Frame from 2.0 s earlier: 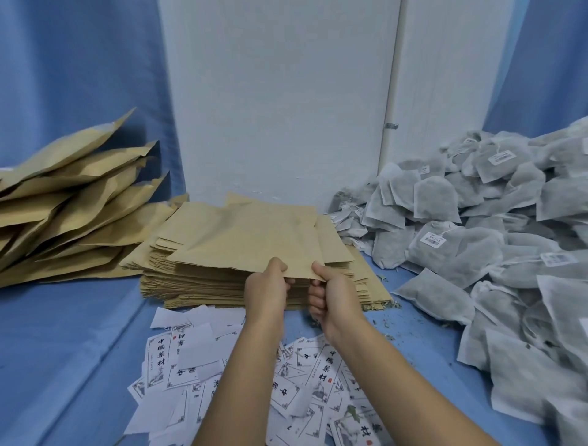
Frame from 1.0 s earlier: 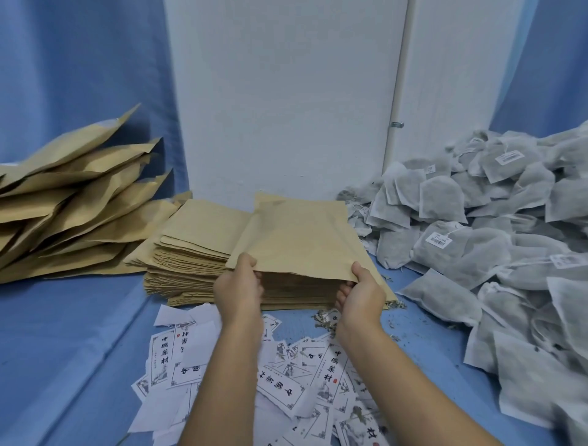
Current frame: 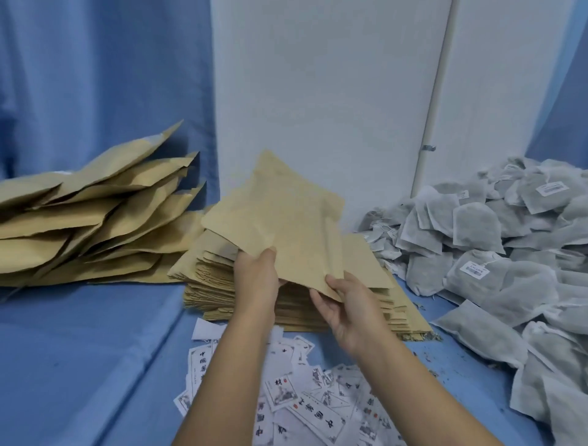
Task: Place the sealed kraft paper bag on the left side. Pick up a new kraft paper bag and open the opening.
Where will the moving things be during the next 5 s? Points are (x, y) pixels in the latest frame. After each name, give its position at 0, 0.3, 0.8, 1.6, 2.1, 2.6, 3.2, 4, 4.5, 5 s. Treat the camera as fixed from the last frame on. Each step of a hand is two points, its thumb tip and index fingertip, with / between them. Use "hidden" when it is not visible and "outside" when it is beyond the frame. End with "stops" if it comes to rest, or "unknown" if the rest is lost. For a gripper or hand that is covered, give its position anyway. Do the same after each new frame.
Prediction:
kraft paper bag: (280, 225) (131, 124) (91, 124) (92, 169) (92, 169) hidden hidden hidden hidden hidden
kraft paper bag with clear window: (358, 260) (358, 260) (358, 260) (295, 248) (305, 254) (263, 171) (306, 258) (313, 257) (326, 263) (305, 208)
left hand: (270, 247)/(267, 230) (182, 186)/(168, 169) (110, 148)/(119, 149) (295, 253)/(302, 243) (252, 256)/(274, 251) (288, 239)/(299, 197) (331, 284)/(338, 276) (329, 279)/(338, 248) (281, 286)/(289, 257) (318, 264)/(332, 259)
right hand: (322, 278)/(321, 265) (221, 186)/(221, 174) (154, 142)/(157, 145) (297, 283)/(294, 277) (350, 287)/(336, 283) (337, 282)/(326, 256) (337, 297)/(343, 291) (338, 299)/(344, 294) (381, 290)/(372, 286) (350, 288)/(326, 240)

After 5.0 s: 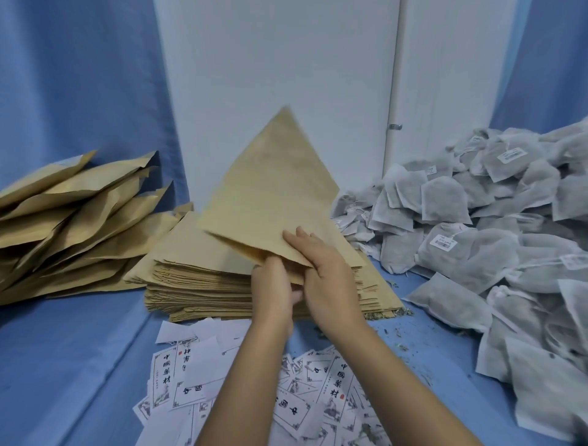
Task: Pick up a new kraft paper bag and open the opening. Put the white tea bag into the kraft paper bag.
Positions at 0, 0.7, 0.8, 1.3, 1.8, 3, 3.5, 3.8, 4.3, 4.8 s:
kraft paper bag with clear window: (274, 198) (278, 239) (278, 247) (295, 238) (302, 248) (342, 164) (338, 166) (331, 172) (318, 172) (347, 190)
left hand: (281, 252)/(295, 246) (250, 261)/(244, 250) (235, 263)/(208, 235) (289, 248)/(277, 217) (274, 241)/(280, 245) (299, 163)/(311, 174) (295, 167)/(305, 183) (290, 173)/(304, 193) (275, 174)/(294, 193) (288, 193)/(307, 209)
right hand: (315, 274)/(285, 226) (323, 261)/(320, 229) (328, 262)/(324, 232) (332, 243)/(337, 224) (384, 234)/(366, 228) (399, 211)/(394, 200) (360, 211)/(369, 213) (343, 244)/(330, 225) (367, 233)/(361, 222) (390, 261)/(384, 249)

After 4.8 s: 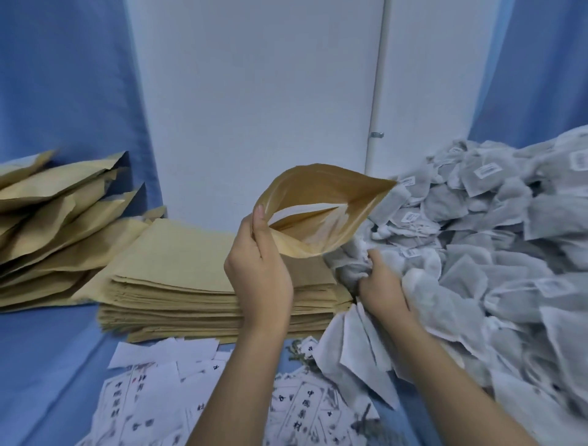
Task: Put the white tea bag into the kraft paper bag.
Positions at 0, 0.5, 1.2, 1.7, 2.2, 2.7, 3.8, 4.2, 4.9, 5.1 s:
kraft paper bag with clear window: (317, 209) (299, 239) (301, 245) (297, 235) (262, 260) (270, 266) (301, 275) stops
bunch of white tea bags with barcode tag: (354, 354) (354, 354) (347, 365) (322, 298) (364, 303) (311, 273) (310, 269) stops
bunch of white tea bags: hidden hidden hidden (404, 428) (404, 428) (404, 428) (400, 395) (377, 380) (361, 383) (387, 405)
left hand: (253, 212)/(274, 227) (225, 246)/(251, 262) (226, 249)/(252, 254) (214, 246)/(241, 255) (239, 264)/(239, 249) (281, 272)/(278, 262) (271, 268)/(283, 255) (264, 262)/(282, 266) (258, 263)/(277, 265) (262, 265)/(280, 275)
right hand: (365, 277)/(359, 265) (357, 278)/(356, 282) (340, 354)/(322, 339) (332, 300)/(335, 283) (349, 291)/(327, 287) (326, 278)/(327, 262) (367, 342)/(355, 358) (363, 321)/(344, 307) (341, 342)/(340, 294) (358, 338)/(339, 329)

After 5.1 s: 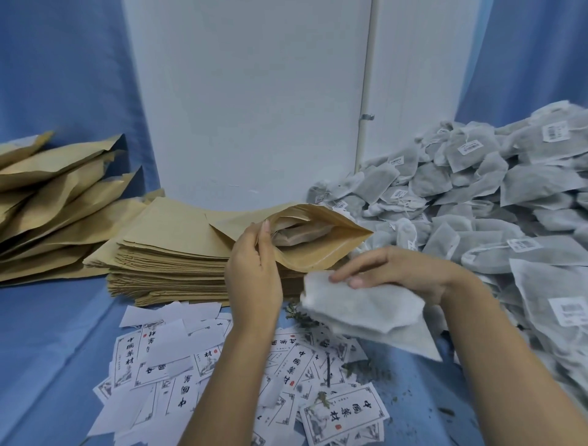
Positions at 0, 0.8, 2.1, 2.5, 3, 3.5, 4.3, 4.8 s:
kraft paper bag with clear window: (294, 235) (303, 221) (313, 230) (309, 231) (297, 221) (286, 224) (288, 233) (290, 235)
white tea bag: (432, 285) (432, 285) (442, 304) (391, 310) (339, 257) hidden hidden hidden
left hand: (261, 224)/(277, 234) (295, 230)/(299, 219) (282, 222)/(293, 224) (274, 223)/(291, 237) (284, 229)/(295, 226) (279, 234)/(283, 223) (248, 238)/(255, 233) (252, 237)/(262, 235)
right hand: (348, 284)/(331, 278) (314, 224)/(308, 227) (373, 277)/(381, 266) (365, 281)/(370, 277) (346, 240)/(329, 227) (302, 221)/(301, 221) (282, 300)/(284, 316) (288, 371)/(304, 345)

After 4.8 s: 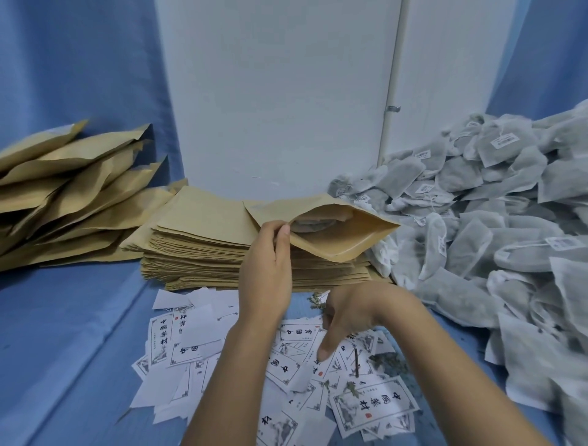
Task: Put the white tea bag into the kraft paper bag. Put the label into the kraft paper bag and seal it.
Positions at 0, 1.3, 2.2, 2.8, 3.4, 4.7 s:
kraft paper bag with clear window: (320, 225) (315, 214) (327, 223) (322, 226) (317, 225) (272, 227)
left hand: (283, 226)/(292, 225) (287, 222)/(296, 216) (305, 251)/(304, 259) (298, 251)/(289, 255) (285, 250)/(276, 254) (291, 249)/(285, 258)
right hand: (316, 359)/(330, 335) (320, 213)/(325, 223) (306, 250)/(304, 257) (317, 242)/(323, 256) (327, 244)/(335, 254) (319, 251)/(328, 262)

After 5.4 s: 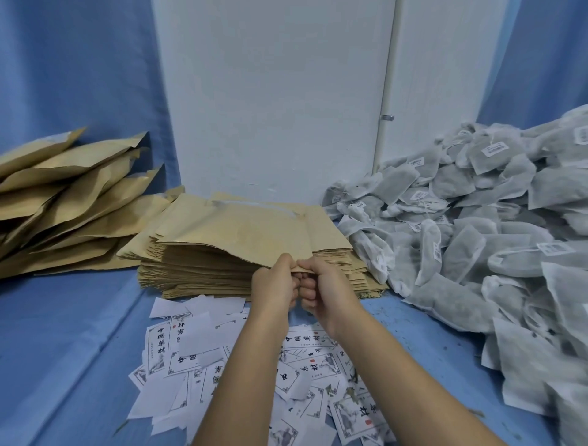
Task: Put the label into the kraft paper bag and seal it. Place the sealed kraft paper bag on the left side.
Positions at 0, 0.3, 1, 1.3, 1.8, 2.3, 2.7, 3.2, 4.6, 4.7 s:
kraft paper bag with clear window: (246, 232) (247, 232) (284, 236) (291, 235) (285, 238) (207, 202) (51, 94) (45, 126) (69, 135) (69, 135)
kraft paper bag: (323, 230) (323, 230) (323, 230) (323, 230) (323, 230) (323, 230) (323, 230) (323, 230) (264, 224) (270, 226)
left hand: (293, 266)/(295, 278) (284, 261)/(290, 278) (265, 256)/(269, 268) (240, 260)/(248, 268) (229, 245)/(239, 245) (215, 219)/(207, 209) (82, 145)/(77, 132) (62, 155)/(68, 157) (222, 251)/(234, 243) (203, 241)/(221, 240)
right hand: (296, 263)/(303, 275) (301, 262)/(305, 276) (332, 251)/(322, 260) (339, 253)/(331, 258) (327, 254)/(321, 263) (280, 242)/(288, 229) (149, 146)/(158, 132) (114, 159)/(130, 166) (264, 252)/(255, 242) (272, 253)/(260, 250)

